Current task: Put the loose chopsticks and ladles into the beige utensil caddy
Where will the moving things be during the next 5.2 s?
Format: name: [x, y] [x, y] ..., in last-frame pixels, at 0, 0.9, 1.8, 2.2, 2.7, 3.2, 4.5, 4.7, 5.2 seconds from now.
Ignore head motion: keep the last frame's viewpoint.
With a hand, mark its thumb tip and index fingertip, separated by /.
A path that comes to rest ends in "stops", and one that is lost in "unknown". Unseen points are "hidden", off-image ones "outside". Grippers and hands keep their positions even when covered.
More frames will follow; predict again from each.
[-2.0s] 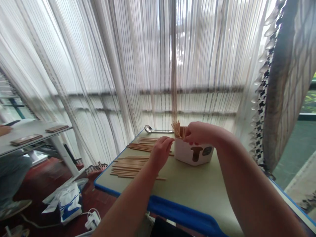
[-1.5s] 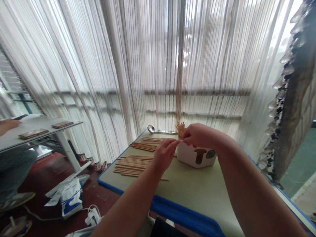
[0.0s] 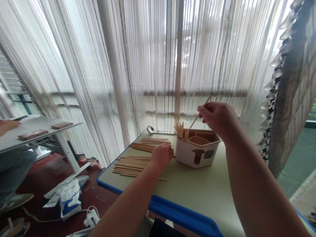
wooden chopstick: [198, 115] [185, 131] hidden hidden hidden hidden hidden hidden hidden
wooden chopstick: hidden hidden hidden hidden [163, 136] [167, 135] [208, 109] [203, 115] [187, 130]
left hand: [173, 149]/[170, 152] [172, 151]/[168, 153] [160, 153]/[163, 154] [161, 153]/[163, 154] [164, 140]/[167, 137] [166, 139]/[168, 136] [170, 144]/[170, 147] stops
right hand: [199, 107]/[199, 115] [182, 129]/[187, 132] [181, 132]/[186, 131] [186, 129]/[188, 127] [180, 127]/[178, 124] [174, 130]/[174, 132] [227, 96]/[222, 97] [216, 100]/[214, 101] [185, 125]/[188, 130]

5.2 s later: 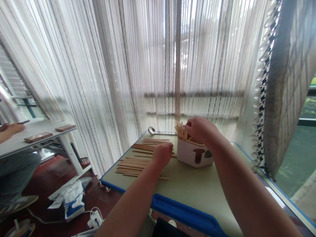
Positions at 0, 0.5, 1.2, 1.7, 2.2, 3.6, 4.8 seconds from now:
wooden chopstick: hidden hidden hidden hidden hidden [159, 153] [163, 120]
left hand: [172, 146]/[171, 149] [172, 148]/[170, 151] [164, 155]/[166, 155] [172, 159]/[172, 158] [172, 159]/[173, 158] [171, 159]/[172, 158] [162, 113]/[162, 112]
right hand: [185, 126]/[188, 130] [180, 125]/[187, 132] [191, 134]/[198, 123] [214, 147]/[222, 140] unknown

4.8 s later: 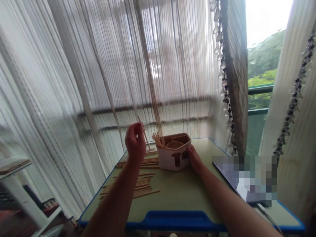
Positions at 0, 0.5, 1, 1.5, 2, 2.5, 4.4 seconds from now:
wooden chopstick: [144, 133] [154, 129] [159, 137] hidden hidden hidden hidden
left hand: [141, 127]/[141, 125] [151, 114]/[150, 115] [157, 131]/[158, 133] [165, 137]/[164, 129] [162, 132]/[164, 131] [162, 126]/[159, 127] [162, 135]/[156, 130]
right hand: [188, 147]/[185, 143] [183, 149]/[183, 145] [182, 150]/[182, 148] [181, 153]/[188, 138] [180, 156]/[183, 143] stops

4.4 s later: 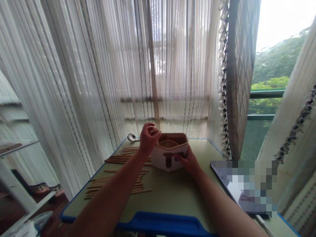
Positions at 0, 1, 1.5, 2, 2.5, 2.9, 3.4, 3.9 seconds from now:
wooden chopstick: hidden [122, 173] [124, 171] [122, 158] [136, 116] [152, 134] hidden hidden
bunch of wooden chopsticks: [156, 134] [154, 135] [154, 135] [154, 135] [154, 135] [154, 135] [164, 134] [165, 135]
beige utensil caddy: [169, 153] [170, 152] [167, 150] [163, 149] [169, 152] stops
left hand: [160, 131]/[154, 125] [137, 172]/[139, 168] [136, 171]/[138, 165] [130, 157]/[134, 154] [129, 111]/[129, 107] [152, 128]/[152, 126] [151, 131]/[151, 125] [164, 140]/[155, 124]
right hand: [176, 155]/[181, 142] [176, 154]/[181, 143] [173, 153]/[178, 143] [167, 152]/[173, 142] [176, 154]/[181, 143] stops

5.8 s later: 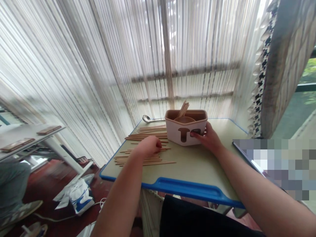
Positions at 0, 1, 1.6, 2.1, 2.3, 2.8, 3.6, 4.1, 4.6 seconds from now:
wooden chopstick: [155, 149] [136, 123] [173, 158] [177, 161] [182, 148] [182, 142] [154, 105] [153, 93] [170, 120]
beige utensil caddy: [186, 128] [184, 128] [184, 129] [184, 128] [182, 128] [181, 127] [180, 132] [181, 132] [183, 132]
left hand: [158, 149]/[161, 149] [128, 118]/[128, 116] [161, 149]/[163, 146] [166, 154]/[168, 154] [170, 147]/[171, 148] [171, 144]/[171, 145] [158, 109]/[157, 110] [159, 103]/[159, 103] [168, 117]/[169, 115]
right hand: [192, 134]/[198, 122] [191, 133]/[195, 126] [191, 133]/[195, 126] [191, 133]/[194, 126] [190, 133]/[193, 125] [188, 132]/[191, 125] [194, 138]/[191, 128] stops

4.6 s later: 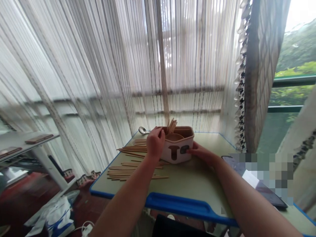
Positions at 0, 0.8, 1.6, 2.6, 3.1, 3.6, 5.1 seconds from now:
wooden chopstick: hidden hidden [134, 158] [133, 157] [149, 142] [148, 127] [166, 137]
left hand: [162, 131]/[164, 129] [155, 155]/[156, 156] [157, 159]/[158, 159] [155, 160]/[157, 160] [166, 142]/[166, 141] [145, 125]/[144, 125] [173, 140]/[170, 133]
right hand: [186, 152]/[183, 143] [191, 148]/[188, 139] [190, 148]/[187, 139] [191, 151]/[188, 142] [190, 152]/[188, 140] [192, 155]/[187, 143] [191, 155]/[186, 144]

